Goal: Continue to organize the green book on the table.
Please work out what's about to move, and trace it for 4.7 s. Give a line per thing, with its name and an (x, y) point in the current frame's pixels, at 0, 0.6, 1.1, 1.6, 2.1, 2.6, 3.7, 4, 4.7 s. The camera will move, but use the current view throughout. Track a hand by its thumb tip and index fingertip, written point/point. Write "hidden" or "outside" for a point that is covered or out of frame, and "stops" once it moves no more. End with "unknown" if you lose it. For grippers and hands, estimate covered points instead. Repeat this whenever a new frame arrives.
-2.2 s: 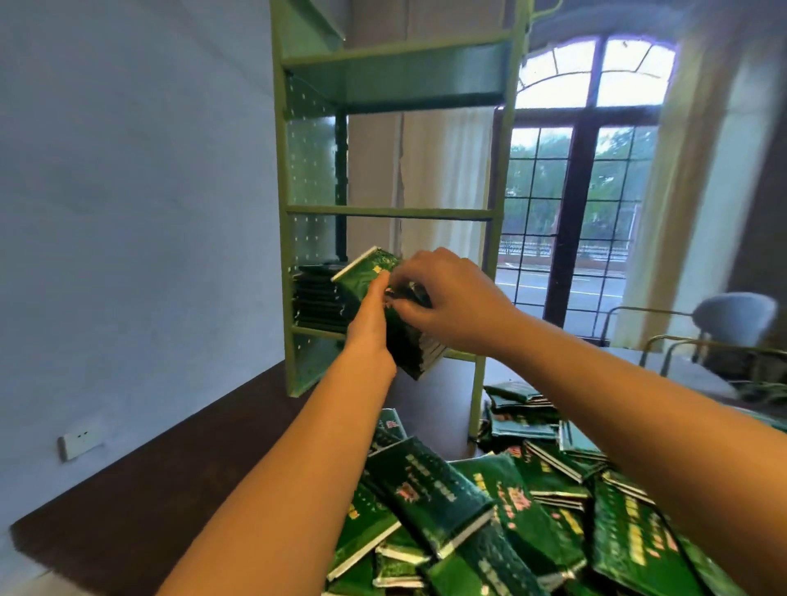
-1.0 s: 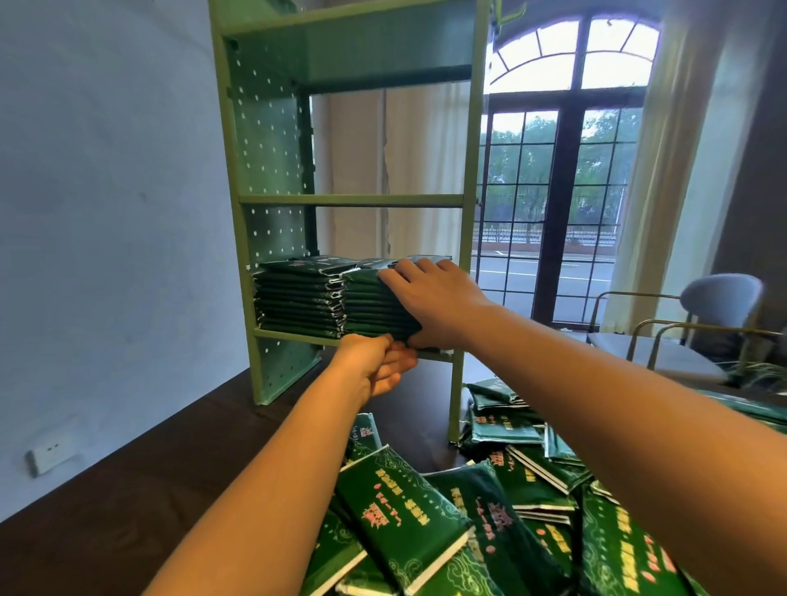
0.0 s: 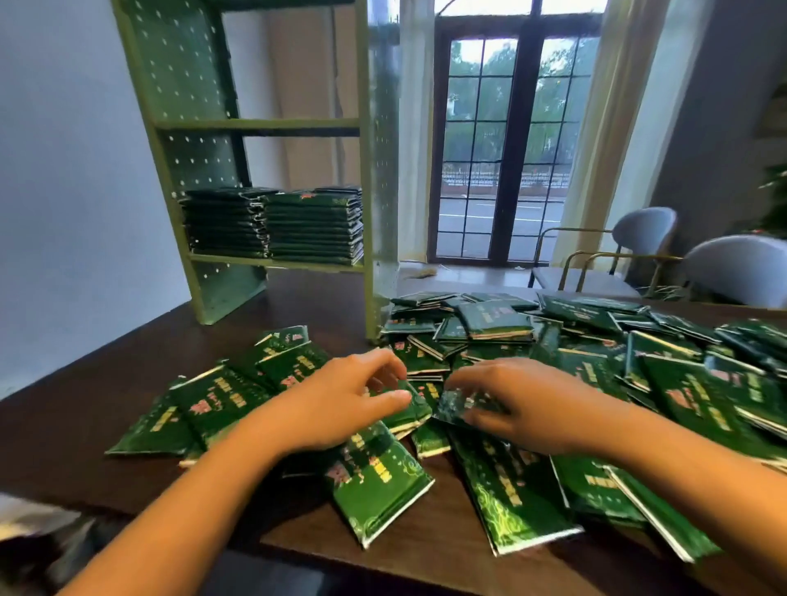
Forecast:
bundle of green booklets: (375, 479) (375, 479) (375, 479) (408, 409) (408, 407) (421, 376) (559, 355) (543, 345) (543, 355)
green booklet: (467, 406) (467, 406) (467, 406) (467, 406) (513, 409) (535, 391) (656, 331) (603, 336) (609, 349)
left hand: (414, 397)/(413, 380) (430, 474)/(397, 397) (452, 440)/(426, 372) (447, 421)/(382, 383) (448, 425)/(381, 365) (438, 391)/(410, 329) (619, 325)/(618, 328) (598, 327)/(597, 320) (607, 349)/(591, 320)
right hand: (454, 414)/(432, 380) (472, 456)/(465, 385) (504, 429)/(479, 397) (505, 438)/(505, 401) (481, 448)/(501, 394) (563, 375)/(549, 368) (707, 349)/(697, 322) (670, 354)/(649, 333) (654, 366)/(663, 357)

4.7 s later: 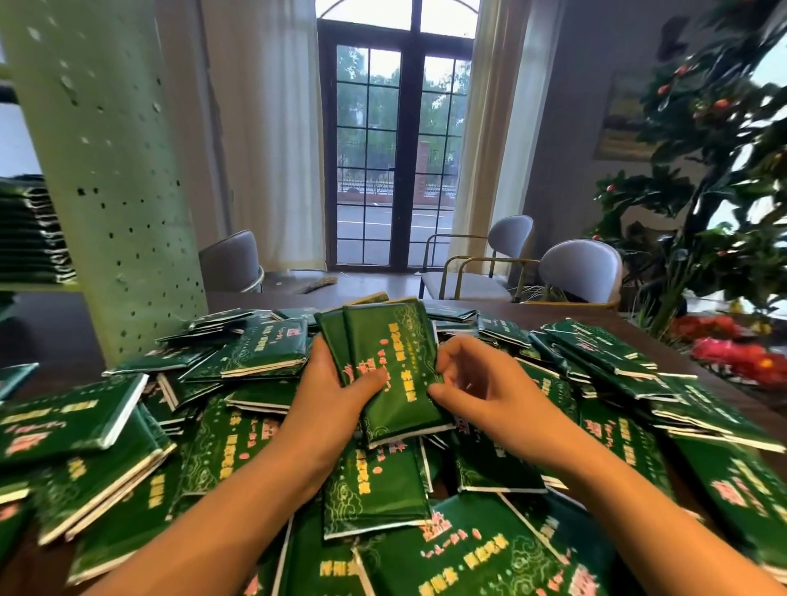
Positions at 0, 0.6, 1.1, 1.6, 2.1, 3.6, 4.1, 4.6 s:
bundle of green booklets: (369, 372) (381, 389) (372, 388) (375, 391) (387, 412) (380, 395) (392, 410) (362, 374)
green booklet: (396, 369) (383, 385) (378, 386) (383, 390) (374, 415) hidden hidden hidden
green booklet: (494, 457) (494, 457) (494, 457) (495, 401) (452, 408) (386, 399) hidden hidden
green booklet: hidden hidden (463, 368) hidden hidden (466, 338) (398, 371) (362, 363)
left hand: (384, 370)/(371, 336) (374, 362)/(376, 345) (368, 358)/(372, 346) (373, 360)/(376, 349) (380, 368)/(396, 355) (378, 362)/(383, 370) (378, 348)/(415, 360) (351, 342)/(377, 346)
right hand: (427, 388)/(435, 377) (432, 379)/(428, 370) (463, 408)/(469, 347) (472, 370)/(472, 307) (435, 390)/(424, 320) (478, 339)/(464, 322) (407, 408)/(393, 361) (434, 367)/(420, 336)

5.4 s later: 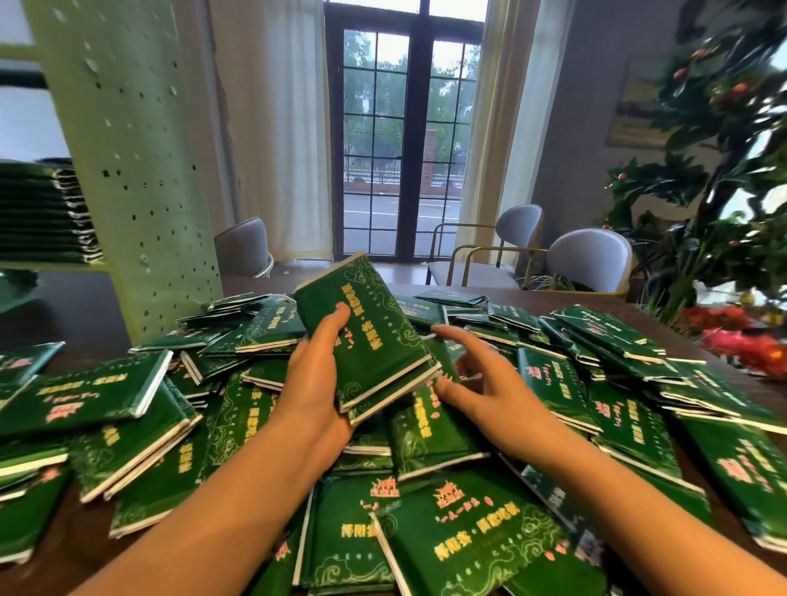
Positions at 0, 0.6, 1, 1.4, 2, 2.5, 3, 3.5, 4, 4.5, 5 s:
bundle of green booklets: (365, 340) (376, 358) (392, 367) (387, 373) (383, 358) (364, 348) (365, 347) (385, 364) (392, 374) (380, 364) (376, 362)
green booklet: (363, 332) (376, 352) (395, 361) (387, 385) hidden hidden hidden hidden hidden hidden hidden
green booklet: (433, 424) (475, 328) (473, 320) (410, 359) (402, 344) (364, 335) (366, 337) (392, 356) hidden hidden hidden
green booklet: hidden hidden hidden hidden hidden (450, 362) (453, 358) (495, 303) (393, 362) (379, 352) (373, 351)
green booklet: (470, 531) (470, 531) (470, 531) (470, 531) (470, 531) (470, 531) (470, 531) (470, 531) (470, 531) (470, 531) (463, 467)
left hand: (358, 303)/(374, 306) (370, 329)/(370, 320) (390, 338)/(373, 323) (384, 300)/(360, 307) (368, 323)/(393, 330) (347, 308)/(375, 318) (339, 304)/(372, 318) (381, 322)/(403, 331) (403, 324)/(415, 336) (378, 328)/(400, 336) (375, 327)/(393, 331)
right hand: (433, 376)/(429, 321) (494, 322)/(501, 283) (479, 341)/(497, 270) (425, 370)/(406, 324) (462, 361)/(463, 332) (430, 406)/(429, 340) (450, 364)/(447, 368) (542, 290)/(501, 302) (439, 366)/(411, 362) (475, 488)/(448, 453) (481, 453)/(474, 432)

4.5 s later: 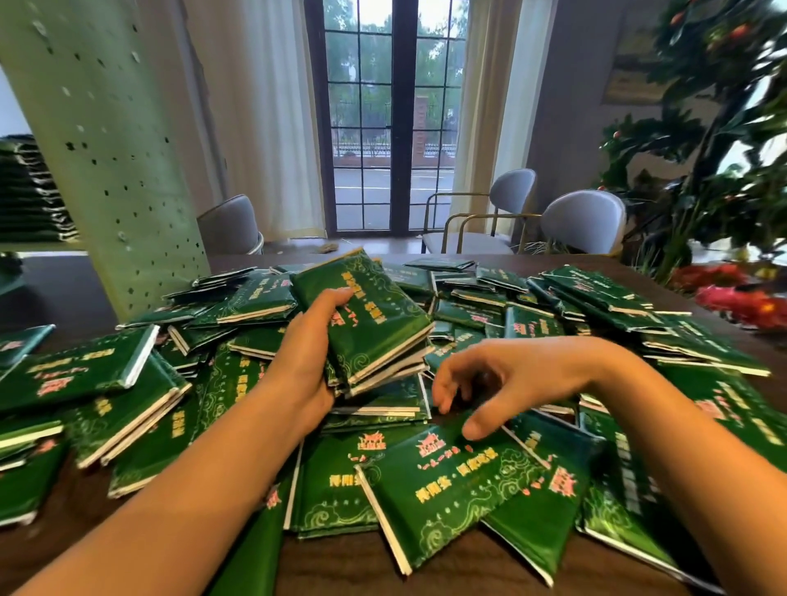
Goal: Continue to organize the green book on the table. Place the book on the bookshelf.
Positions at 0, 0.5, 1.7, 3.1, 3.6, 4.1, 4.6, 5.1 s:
bundle of green booklets: (363, 326) (359, 324) (397, 361) (226, 262) (237, 260) (233, 304) (213, 399) (274, 476)
green booklet: (362, 315) (356, 314) (384, 355) hidden hidden hidden hidden hidden
green booklet: (451, 485) (447, 419) (446, 352) (217, 249) (221, 243) (211, 292) hidden hidden
green booklet: hidden hidden hidden (350, 299) (341, 302) (319, 276) (221, 392) (283, 475)
left hand: (358, 290)/(381, 298) (355, 290)/(375, 293) (414, 308)/(420, 307) (211, 238)/(181, 241) (225, 229)/(221, 245) (239, 262)/(258, 278) (201, 352)/(226, 320) (257, 481)/(251, 363)
right hand: (458, 437)/(433, 407) (465, 406)/(457, 386) (435, 306)/(441, 271) (312, 286)/(339, 275) (362, 267)/(366, 246) (336, 231)/(337, 195) (243, 323)/(256, 254) (278, 378)/(345, 301)

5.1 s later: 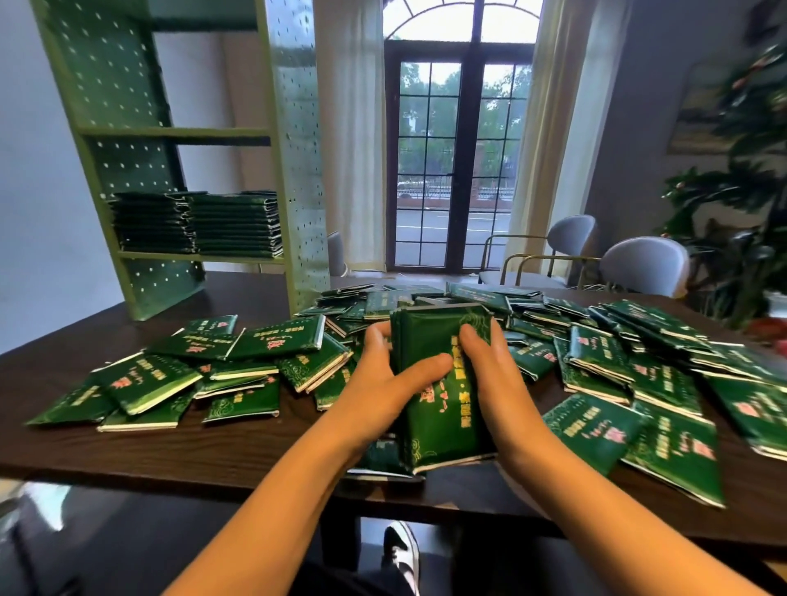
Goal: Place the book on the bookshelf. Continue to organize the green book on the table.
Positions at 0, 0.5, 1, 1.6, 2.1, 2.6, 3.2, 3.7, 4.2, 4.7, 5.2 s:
bundle of green booklets: (443, 387) (483, 389) (483, 390) (360, 289) (243, 204) (188, 112) (198, 125) (194, 128) (197, 131) (197, 133) (187, 129)
green booklet: (448, 387) (489, 429) (492, 417) (340, 274) (183, 158) (124, 40) (159, 60) hidden hidden hidden hidden
left hand: (456, 369)/(421, 329) (502, 372)/(470, 325) (489, 339)/(469, 330) (340, 284)/(350, 283) (188, 164)/(211, 185) (148, 63)/(159, 83) (158, 73)/(170, 103) (93, 46)/(128, 101) (113, 122)/(135, 134) (119, 128)/(134, 133) (121, 133)/(129, 127)
right hand: (456, 328)/(475, 298) (478, 391)/(532, 319) (465, 369)/(515, 305) (322, 226)/(326, 240) (161, 105)/(183, 143) (126, 57)/outside (163, 140)/(149, 56) (153, 121)/(148, 66) (165, 127)/(160, 91) (163, 130)/(159, 91) (154, 114)/(140, 66)

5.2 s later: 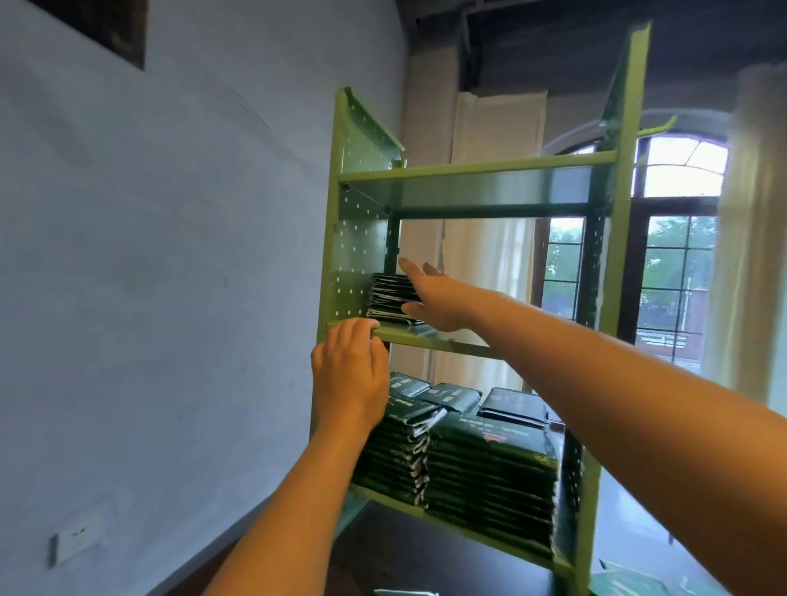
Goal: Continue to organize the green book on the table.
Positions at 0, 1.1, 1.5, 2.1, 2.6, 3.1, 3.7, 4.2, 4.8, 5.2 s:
bundle of green booklets: (397, 300) (395, 283) (395, 283) (395, 283) (395, 283) (395, 283) (395, 283) (395, 283) (395, 283) hidden
left hand: (371, 335)/(374, 323) outside outside outside outside outside outside outside outside outside
right hand: (402, 307)/(398, 257) outside outside outside outside outside unknown

